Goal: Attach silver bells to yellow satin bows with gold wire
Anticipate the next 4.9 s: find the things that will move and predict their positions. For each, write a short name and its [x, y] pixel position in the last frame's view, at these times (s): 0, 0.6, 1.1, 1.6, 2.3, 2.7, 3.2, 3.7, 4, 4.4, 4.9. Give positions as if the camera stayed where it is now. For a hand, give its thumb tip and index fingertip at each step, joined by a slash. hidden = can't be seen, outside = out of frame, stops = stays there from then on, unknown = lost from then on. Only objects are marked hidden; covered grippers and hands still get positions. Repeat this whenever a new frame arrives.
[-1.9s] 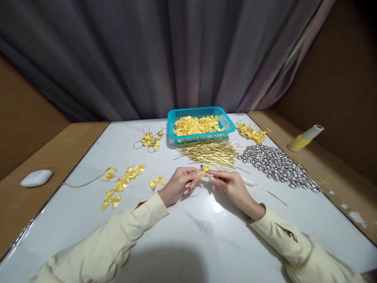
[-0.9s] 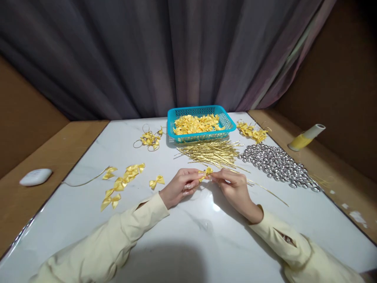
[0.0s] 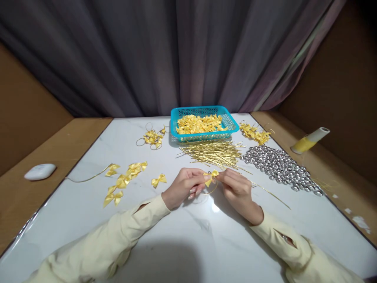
yellow satin bow with silver bell and gold wire: [211, 177] [211, 177] [210, 177] [210, 178] [210, 178] [210, 178] [211, 182] [210, 180] [210, 180] [208, 187] [212, 193]
left hand: [210, 177]/[204, 188] [210, 178]/[202, 187] [208, 178]/[198, 188] [210, 179]/[200, 187] [209, 180]/[208, 189] [209, 183]/[211, 188] [210, 184]/[212, 190] [210, 180]/[210, 188] [210, 179]/[209, 188] [215, 186]/[210, 194] [212, 192]/[205, 199]
right hand: [227, 181]/[215, 184] [226, 180]/[214, 185] [223, 181]/[213, 185] [222, 183]/[214, 189] [215, 172]/[212, 171] [218, 177]/[215, 174] [214, 181]/[215, 185] [215, 186]/[214, 177] [219, 181]/[216, 176] [216, 184]/[217, 188] [215, 189]/[220, 198]

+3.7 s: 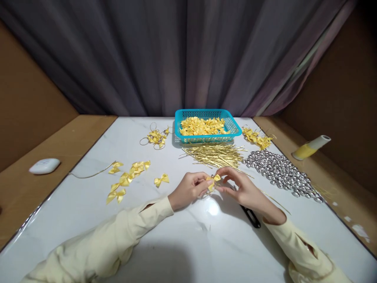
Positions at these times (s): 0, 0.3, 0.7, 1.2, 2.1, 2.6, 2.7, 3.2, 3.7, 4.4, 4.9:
yellow satin bow with silver bell and gold wire: [214, 181] [214, 181] [212, 188] [215, 193] [211, 178] [214, 187] [213, 191] [217, 193] [216, 194] [220, 202] [219, 194]
left hand: [214, 181]/[213, 189] [213, 180]/[212, 188] [219, 186]/[213, 195] [216, 192]/[209, 199] [207, 175]/[209, 181] [214, 186]/[210, 192] [217, 190]/[213, 197] [218, 191]/[213, 198] [216, 191]/[213, 197] [223, 201]/[216, 206] [216, 191]/[214, 198]
right hand: [218, 187]/[217, 178] [222, 182]/[220, 178] [219, 185]/[221, 189] [218, 190]/[223, 199] [215, 188]/[223, 200] [224, 180]/[226, 186] [218, 187]/[221, 193] [219, 181]/[228, 194] [215, 185]/[226, 197] [223, 173]/[234, 187] [229, 167]/[234, 181]

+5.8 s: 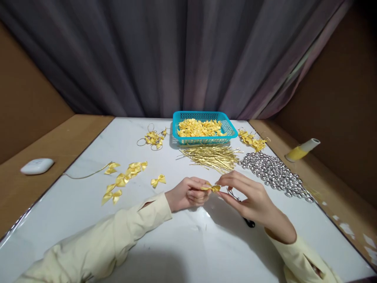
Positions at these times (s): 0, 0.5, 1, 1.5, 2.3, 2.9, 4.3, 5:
yellow satin bow with silver bell and gold wire: [213, 188] [210, 187] [215, 186] [218, 191] [218, 197] [215, 187] [215, 181] [214, 184]
left hand: [208, 189]/[208, 194] [209, 189]/[208, 194] [214, 186]/[212, 193] [215, 191]/[216, 198] [215, 197]/[209, 208] [216, 185]/[211, 197] [216, 179]/[220, 200] [218, 179]/[213, 195]
right hand: [223, 194]/[218, 189] [225, 193]/[213, 191] [229, 174]/[221, 185] [229, 165]/[220, 184] [222, 178]/[214, 182] [223, 190]/[218, 190] [223, 184]/[217, 187] [223, 187]/[217, 191]

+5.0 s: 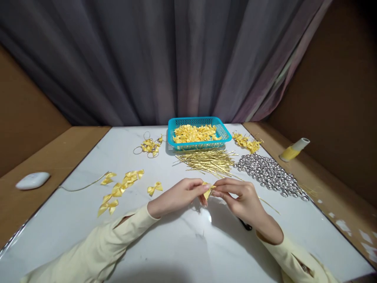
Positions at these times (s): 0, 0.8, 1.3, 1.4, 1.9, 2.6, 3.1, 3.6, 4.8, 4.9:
yellow satin bow with silver bell and gold wire: [208, 189] [204, 178] [207, 186] [208, 187] [208, 184] [206, 181] stops
left hand: [211, 184]/[207, 200] [203, 174]/[202, 187] [206, 185]/[203, 198] [206, 186]/[202, 199] [207, 180]/[205, 197] [204, 181]/[201, 194] [203, 179]/[202, 194] [206, 184]/[205, 195] stops
right hand: [217, 192]/[212, 197] [220, 195]/[214, 194] [224, 186]/[222, 191] [226, 183]/[225, 191] [220, 190]/[213, 191] [213, 191]/[211, 191] [213, 190]/[214, 194] [215, 191]/[216, 198] [215, 190]/[216, 195] [215, 190]/[216, 194]

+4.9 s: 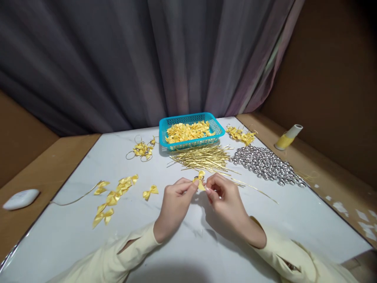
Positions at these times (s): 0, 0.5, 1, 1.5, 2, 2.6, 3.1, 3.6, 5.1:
left hand: [198, 182]/[197, 198] [198, 181]/[197, 197] [196, 179]/[197, 195] [199, 184]/[195, 201] [194, 179]/[192, 195] [197, 179]/[199, 188] [201, 179]/[202, 193] [202, 182]/[207, 191] [204, 182]/[209, 194]
right hand: [209, 189]/[210, 194] [208, 185]/[210, 194] [207, 184]/[208, 192] [208, 185]/[209, 194] [202, 187]/[203, 191] [209, 184]/[210, 190] [218, 186]/[211, 189] [223, 183]/[215, 187] [220, 184]/[216, 190]

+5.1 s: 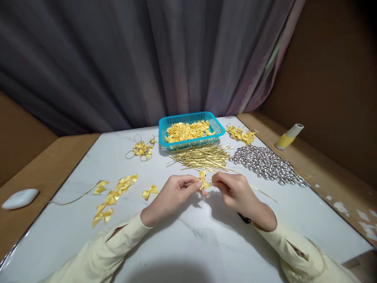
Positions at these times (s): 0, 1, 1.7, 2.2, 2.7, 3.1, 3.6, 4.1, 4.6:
right hand: [220, 184]/[216, 190] [225, 186]/[219, 190] [220, 183]/[219, 190] [222, 185]/[219, 191] [212, 184]/[214, 191] [210, 186]/[214, 192] [206, 184]/[206, 189] [208, 192]/[203, 197] [209, 195]/[204, 199]

